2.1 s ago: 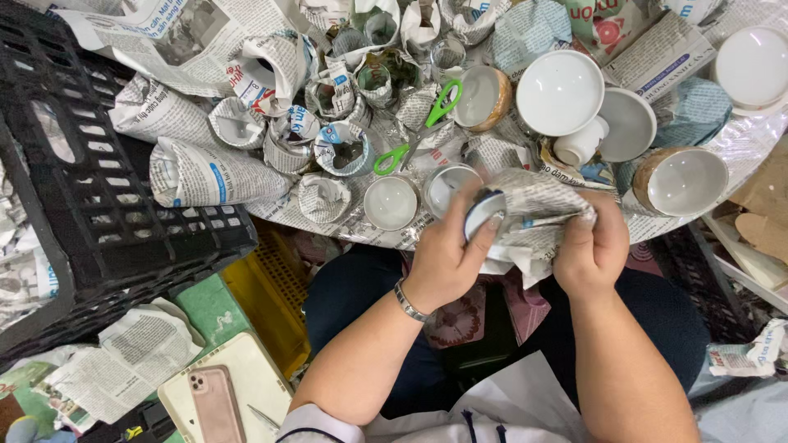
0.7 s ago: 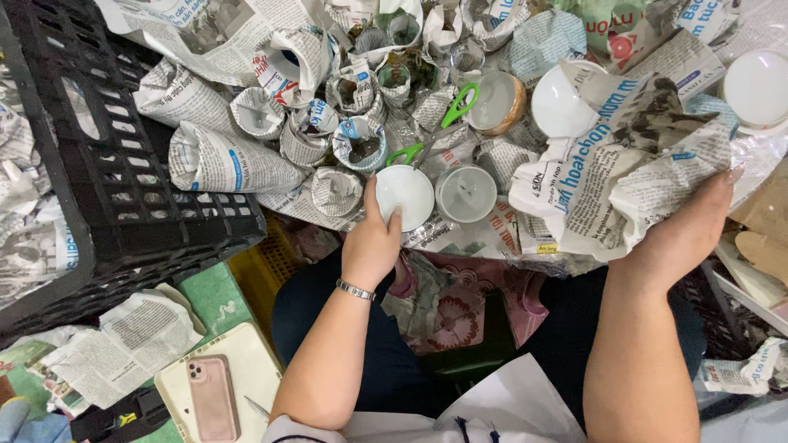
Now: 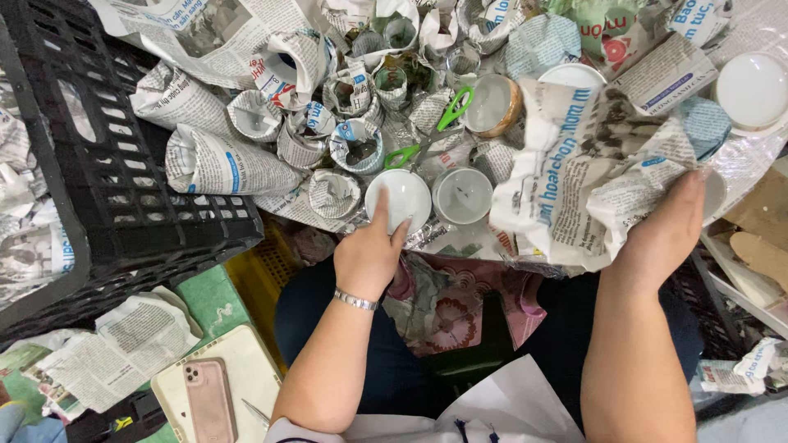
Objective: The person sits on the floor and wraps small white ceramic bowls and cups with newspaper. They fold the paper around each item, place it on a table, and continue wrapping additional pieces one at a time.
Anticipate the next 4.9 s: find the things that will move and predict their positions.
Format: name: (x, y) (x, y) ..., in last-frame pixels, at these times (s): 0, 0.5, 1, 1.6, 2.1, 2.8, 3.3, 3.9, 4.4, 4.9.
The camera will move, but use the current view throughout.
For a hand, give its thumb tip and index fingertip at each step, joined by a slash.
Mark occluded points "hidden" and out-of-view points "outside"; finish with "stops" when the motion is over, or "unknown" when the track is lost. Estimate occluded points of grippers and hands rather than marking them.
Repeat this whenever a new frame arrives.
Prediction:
newspaper sheet with blue headline: (591, 172) (517, 282) (493, 241) (512, 233) (568, 286) (555, 420) (559, 410) (555, 402) (564, 400) (563, 379)
left hand: (406, 222)/(372, 190) (463, 287)/(454, 194) (451, 208)/(450, 181) (404, 201)/(429, 204) (480, 254)/(477, 218) (496, 437)/outside (484, 427)/(538, 417) (504, 434)/(518, 411) (509, 404)/(514, 392) (507, 364)/(506, 358)
right hand: (694, 178)/(671, 154) (544, 248)/(526, 213) (517, 265)/(523, 185) (605, 189)/(614, 173) (646, 276)/(666, 237) outside outside (620, 438)/(613, 424) (632, 414)/(631, 418) (640, 385)/(640, 401)

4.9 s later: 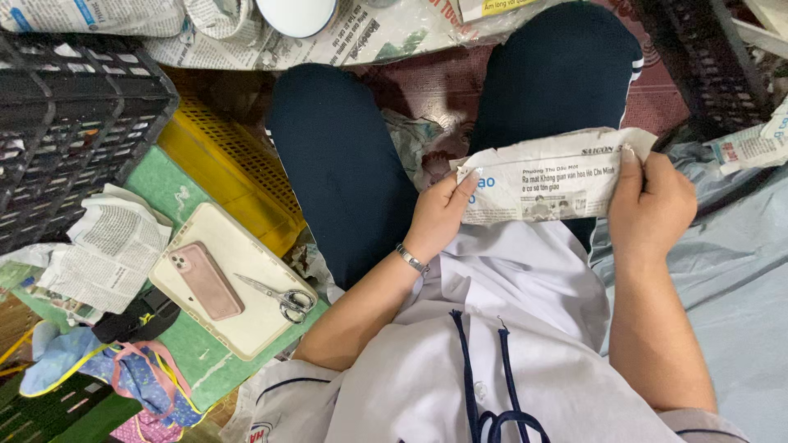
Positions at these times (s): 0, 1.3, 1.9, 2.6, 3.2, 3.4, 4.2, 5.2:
newspaper sheet with blue headline: (544, 178) (552, 178) (557, 185) (551, 183) (537, 201) (535, 198) outside outside
left hand: (477, 176)/(480, 176) (536, 240)/(556, 175) (517, 224)/(537, 223) (515, 227)/(511, 212) (516, 201)/(504, 191) (497, 201)/(503, 187) outside outside
right hand: (632, 158)/(633, 178) (631, 188)/(666, 179) (615, 224)/(653, 169) (574, 206)/(581, 208) (564, 216)/(580, 198) (562, 222)/(582, 175) (481, 40)/outside (512, 6)/outside

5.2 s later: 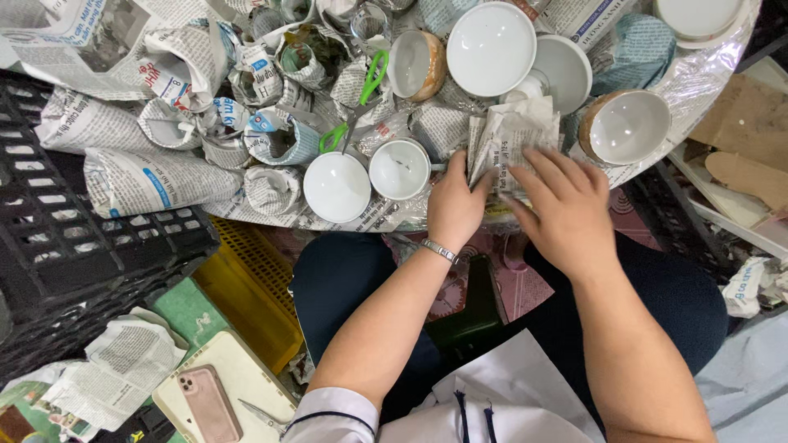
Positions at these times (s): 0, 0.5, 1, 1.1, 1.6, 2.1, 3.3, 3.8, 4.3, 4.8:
newspaper sheet with blue headline: (517, 141) (513, 142) (511, 146) (509, 144) (505, 144) (500, 146) hidden hidden hidden hidden
stack of folded newspapers: (502, 191) (502, 191) (502, 191) (502, 191) (502, 191) (493, 172) (555, 137) (556, 182) (495, 195) (489, 228)
left hand: (493, 172)/(469, 154) (486, 170)/(465, 164) (496, 195)/(488, 165) (490, 196)/(483, 167) (485, 218)/(486, 194) (473, 254)/(477, 220) (500, 228)/(495, 206) (538, 287)/(505, 198) (468, 226)/(465, 191) (480, 246)/(479, 195)
right hand: (510, 209)/(515, 164) (492, 212)/(499, 154) (499, 215)/(498, 154) (495, 221)/(499, 154) (510, 208)/(504, 149) (510, 216)/(505, 145) (586, 153)/(577, 143) (549, 202)/(565, 184) (514, 232)/(574, 204) (514, 243)/(552, 148)

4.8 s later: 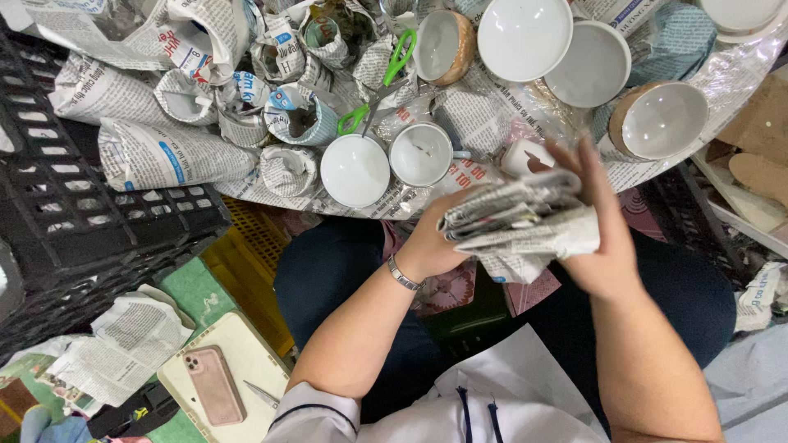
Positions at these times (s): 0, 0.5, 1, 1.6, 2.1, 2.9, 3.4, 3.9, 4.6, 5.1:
stack of folded newspapers: (517, 221) (515, 228) (532, 201) (510, 230) (512, 229) (501, 228) (547, 211) (520, 207) (513, 227) (512, 233)
left hand: (503, 240)/(505, 188) (504, 239)/(495, 204) (509, 231)/(487, 173) (470, 231)/(479, 216) (497, 255)/(475, 171) (465, 245)/(473, 178) (413, 198)/(443, 150) (479, 226)/(465, 167) (505, 247)/(501, 195) (500, 234)/(495, 200)
right hand: (542, 238)/(588, 144) (523, 244)/(518, 222) (521, 220)/(531, 186) (507, 256)/(533, 160) (543, 237)/(542, 217) (534, 242)/(518, 208) (575, 214)/(587, 190) (532, 241)/(546, 203) (512, 275)/(587, 162) (534, 274)/(569, 162)

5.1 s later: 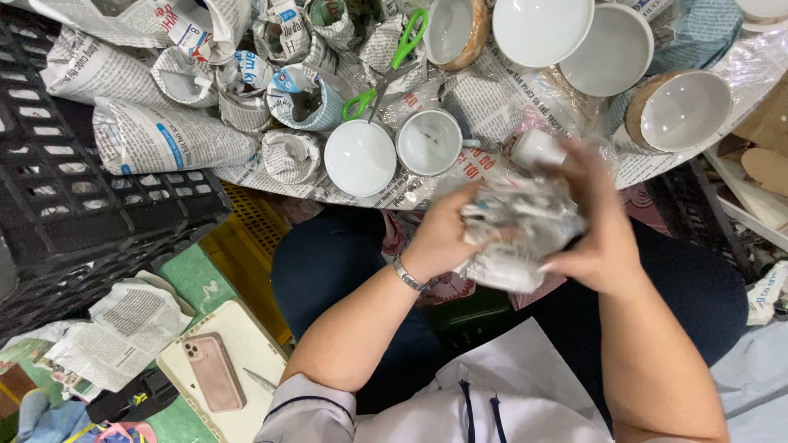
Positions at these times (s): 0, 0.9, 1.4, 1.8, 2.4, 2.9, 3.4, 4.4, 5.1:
stack of folded newspapers: (520, 229) (522, 212) (522, 213) (534, 212) (504, 188) (507, 205) (524, 226) (498, 277) (502, 203)
left hand: (506, 229)/(501, 193) (487, 296)/(462, 143) (502, 232)/(472, 149) (497, 224)/(484, 153) (477, 210)/(458, 162) (498, 217)/(476, 160) (513, 245)/(498, 192) (473, 283)/(479, 244) (445, 244)/(457, 164)
right hand: (541, 272)/(582, 156) (554, 224)/(560, 200) (522, 231)/(560, 179) (537, 223)/(573, 186) (537, 241)/(612, 152) (523, 253)/(550, 166) (605, 222)/(559, 149) (527, 265)/(520, 245) (526, 223)/(520, 223)

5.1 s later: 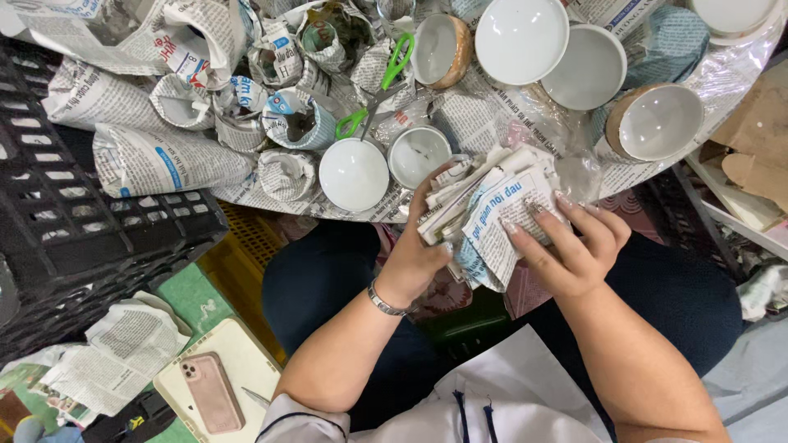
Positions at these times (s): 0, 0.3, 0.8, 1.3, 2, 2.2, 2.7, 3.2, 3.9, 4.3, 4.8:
stack of folded newspapers: (492, 212) (492, 216) (508, 228) (498, 218) (494, 203) (524, 216) (544, 143) (515, 130) (529, 155) (544, 155) (522, 148)
small white ceramic cup: (525, 165) (525, 165) (525, 165) (525, 165) (585, 155) (603, 152) (651, 144) (748, 266) (568, 251) (538, 301) (549, 148)
left hand: (438, 253)/(449, 176) (464, 265)/(440, 163) (476, 269)/(471, 179) (494, 264)/(447, 165) (477, 232)/(440, 171) (494, 251)/(468, 171) (500, 182)/(486, 132) (495, 171)/(462, 121) (504, 191)/(465, 141) (530, 178)/(503, 147) (523, 176)/(495, 144)
right hand: (517, 231)/(511, 231) (509, 234)/(500, 240) (543, 198)/(529, 171) (530, 222)/(531, 193) (515, 182)/(530, 135) (523, 169)/(537, 128) (633, 163)/(660, 127) (695, 228)/(786, 191) (562, 272)/(569, 243) (542, 324)/(516, 274) (526, 165)/(571, 122)

